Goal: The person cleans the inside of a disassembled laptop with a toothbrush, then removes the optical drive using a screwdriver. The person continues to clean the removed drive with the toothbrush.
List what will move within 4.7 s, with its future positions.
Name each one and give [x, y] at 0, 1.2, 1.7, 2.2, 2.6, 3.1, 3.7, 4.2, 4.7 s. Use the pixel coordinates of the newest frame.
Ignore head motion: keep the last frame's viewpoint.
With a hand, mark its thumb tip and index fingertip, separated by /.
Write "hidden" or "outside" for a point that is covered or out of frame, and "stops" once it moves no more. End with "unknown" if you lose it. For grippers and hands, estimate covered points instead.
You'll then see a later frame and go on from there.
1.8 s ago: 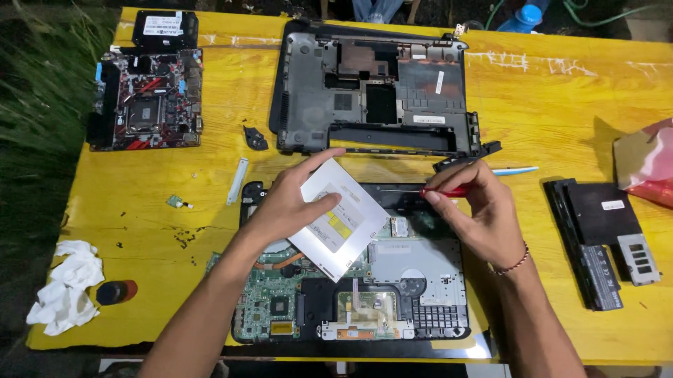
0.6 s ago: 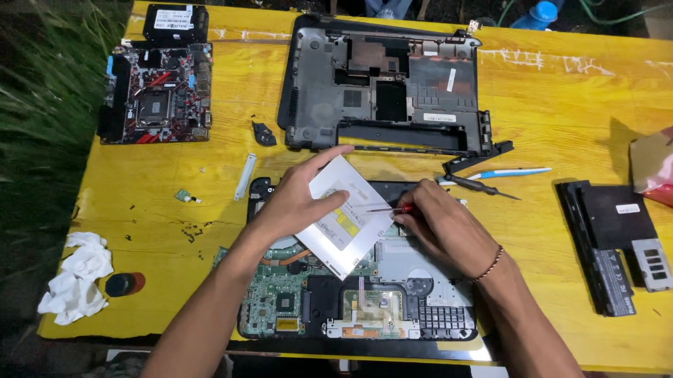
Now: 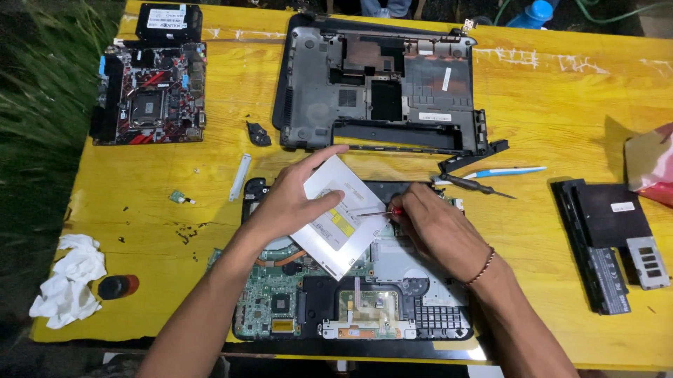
red-handled screwdriver: [387, 212] [441, 188] [434, 208] [429, 206] [428, 207] [429, 209] [433, 204] [434, 259] [428, 258]
left hand: [340, 203]/[348, 155] [339, 200]/[347, 151] [338, 203]/[346, 152] [338, 202]/[348, 152] [339, 201]/[347, 151] [338, 200]/[348, 151] [336, 191]/[341, 143] stops
right hand: [403, 218]/[400, 211] [440, 194]/[429, 165] [430, 212]/[431, 206] [428, 214]/[429, 199] [430, 211]/[427, 191] [427, 200]/[420, 191] [445, 178]/[441, 166] [402, 222]/[402, 211] [402, 214]/[397, 211]

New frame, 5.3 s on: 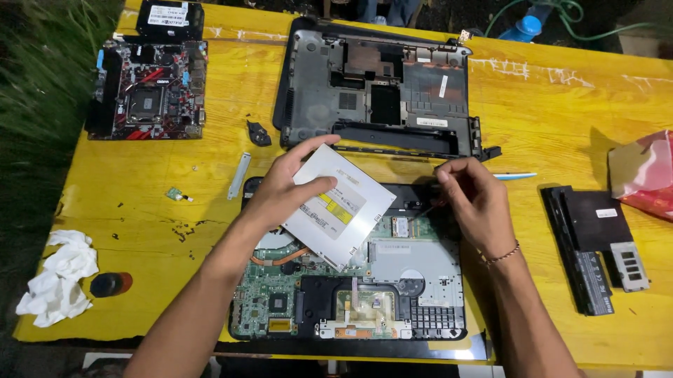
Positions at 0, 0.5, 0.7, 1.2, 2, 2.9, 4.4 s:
silver laptop optical drive: [335, 206] [336, 205] [336, 204] [336, 204] [335, 204] [334, 205] [351, 193]
red-handled screwdriver: [433, 207] [427, 200] [424, 200] [422, 199] [456, 181] hidden [183, 199]
left hand: [335, 185]/[340, 139] [333, 186]/[340, 139] [334, 185]/[340, 138] [333, 185]/[339, 139] [333, 184]/[338, 138] [334, 184]/[339, 138] [351, 192]/[337, 150]
right hand: [437, 175]/[435, 172] [431, 169]/[429, 170] [428, 170]/[426, 170] [426, 170]/[425, 170] [478, 150]/[466, 146] [397, 203]/[397, 195] [202, 199]/[185, 196]

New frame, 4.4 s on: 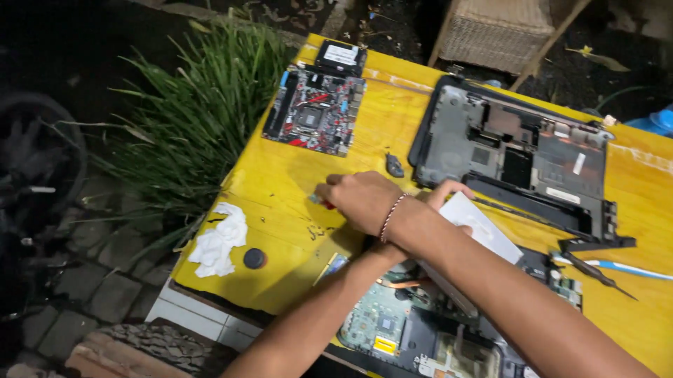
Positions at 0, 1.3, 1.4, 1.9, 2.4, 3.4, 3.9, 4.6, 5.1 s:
silver laptop optical drive: [473, 239] [482, 245] [483, 246] [503, 244] [524, 229] [515, 218] [518, 220] [497, 217] [490, 208]
red-handled screwdriver: [328, 204] [649, 257] [650, 253] outside outside outside outside [649, 232] [607, 265]
left hand: [473, 239]/[469, 197] [486, 225]/[476, 193] [488, 228]/[475, 196] [506, 243]/[499, 188] [507, 234]/[524, 211] [503, 246]/[475, 165] [513, 259]/[488, 177] [500, 231]/[506, 212] [493, 222]/[499, 203]
right hand: [342, 208]/[330, 202] [524, 240]/[529, 216] [525, 237]/[527, 215] [548, 234]/[557, 208] [564, 253]/[573, 238] [558, 268]/[552, 207] [561, 255]/[537, 214] [568, 233]/[550, 215] [520, 240]/[532, 227]

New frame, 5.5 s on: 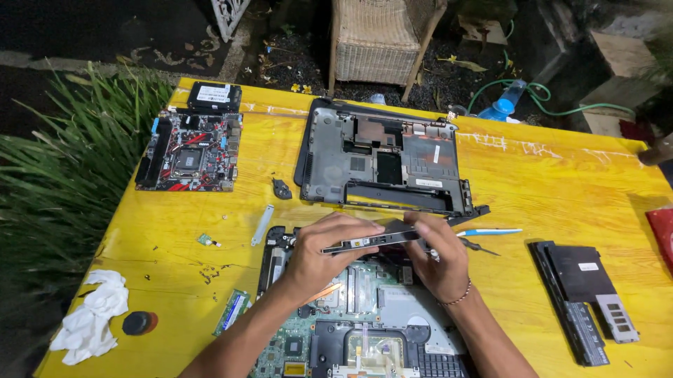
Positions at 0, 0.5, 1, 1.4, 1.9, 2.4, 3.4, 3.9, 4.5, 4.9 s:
black screwdriver: [472, 246] [472, 246] [472, 246] [458, 241] [482, 219] [452, 234] [447, 245] [450, 247] stops
left hand: [375, 249]/[381, 233] [377, 252]/[383, 235] [379, 254]/[384, 236] [376, 251]/[383, 235] [379, 262]/[385, 242] [381, 263]/[386, 246] stops
right hand: [405, 237]/[417, 223] [411, 246]/[394, 242] [466, 200]/[471, 205] [460, 252]/[464, 239] [462, 231]/[479, 222] [435, 257]/[437, 262] [432, 263]/[438, 266] [433, 263]/[441, 265] stops

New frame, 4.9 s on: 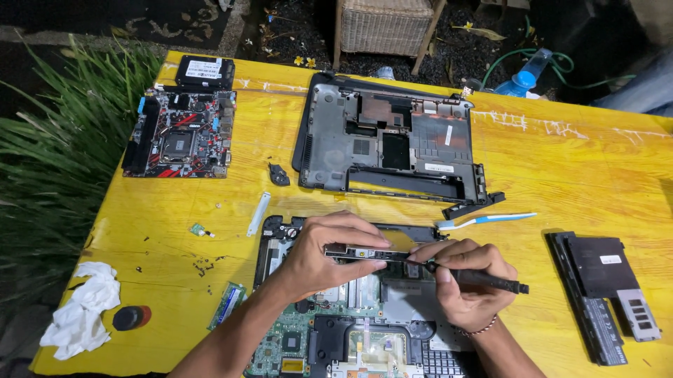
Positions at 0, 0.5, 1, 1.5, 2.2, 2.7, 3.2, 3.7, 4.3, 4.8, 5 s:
silver laptop optical drive: [370, 250] [370, 250] [370, 249] [370, 249] [375, 249] [375, 258] [377, 262] [382, 256] [389, 247] stops
black screwdriver: [470, 276] [466, 274] [470, 272] [470, 274] [477, 264] [437, 242] [443, 242] [448, 240] [453, 242] [459, 234] [463, 233]
left hand: [384, 265]/[388, 245] [385, 265]/[388, 244] [385, 264]/[387, 244] [385, 266]/[388, 247] [383, 268]/[387, 246] [390, 269]/[391, 247] [392, 274]/[392, 250] [388, 269]/[389, 241] [382, 255]/[390, 253] [383, 252]/[390, 254] [376, 248]/[390, 252]
right hand: [441, 268]/[452, 268] [436, 265]/[447, 267] [441, 264]/[452, 266] [441, 266]/[454, 266] [461, 253]/[454, 245] [424, 244]/[420, 235] [433, 242]/[429, 233] [441, 243]/[433, 230] [443, 245]/[433, 232] [454, 241]/[438, 228] [461, 238]/[441, 224]

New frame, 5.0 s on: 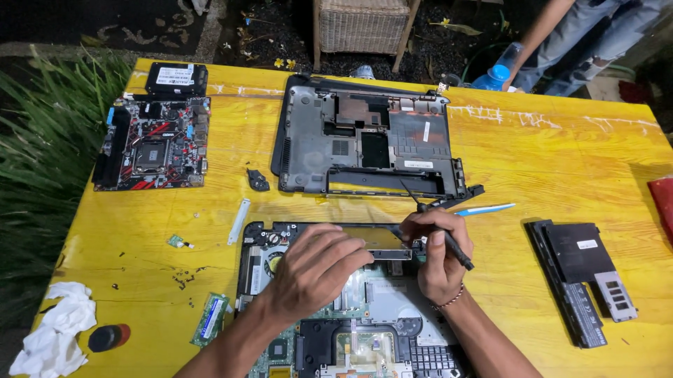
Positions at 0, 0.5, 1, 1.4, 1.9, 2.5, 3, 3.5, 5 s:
silver laptop optical drive: [368, 246] [360, 237] [358, 235] [360, 234] [365, 235] [368, 236] [368, 238] [370, 239] [368, 243]
black screwdriver: [439, 230] [409, 229] [413, 234] [417, 234] [423, 227] [422, 227] [422, 228] [420, 223] [482, 261]
left hand: [356, 250]/[370, 253] [354, 247]/[357, 252] [350, 245]/[353, 251] [352, 241]/[338, 249] [363, 254]/[355, 236] [360, 256]/[358, 240] [359, 255]/[354, 240] [363, 257]/[359, 240] [367, 254]/[371, 250]
right hand: [438, 235]/[419, 222] [392, 252]/[397, 233] [394, 257]/[401, 238] [396, 255]/[404, 235] [406, 249]/[409, 229] [408, 250]/[410, 229] [408, 252]/[411, 231] [409, 250]/[409, 228] [472, 243]/[472, 246]

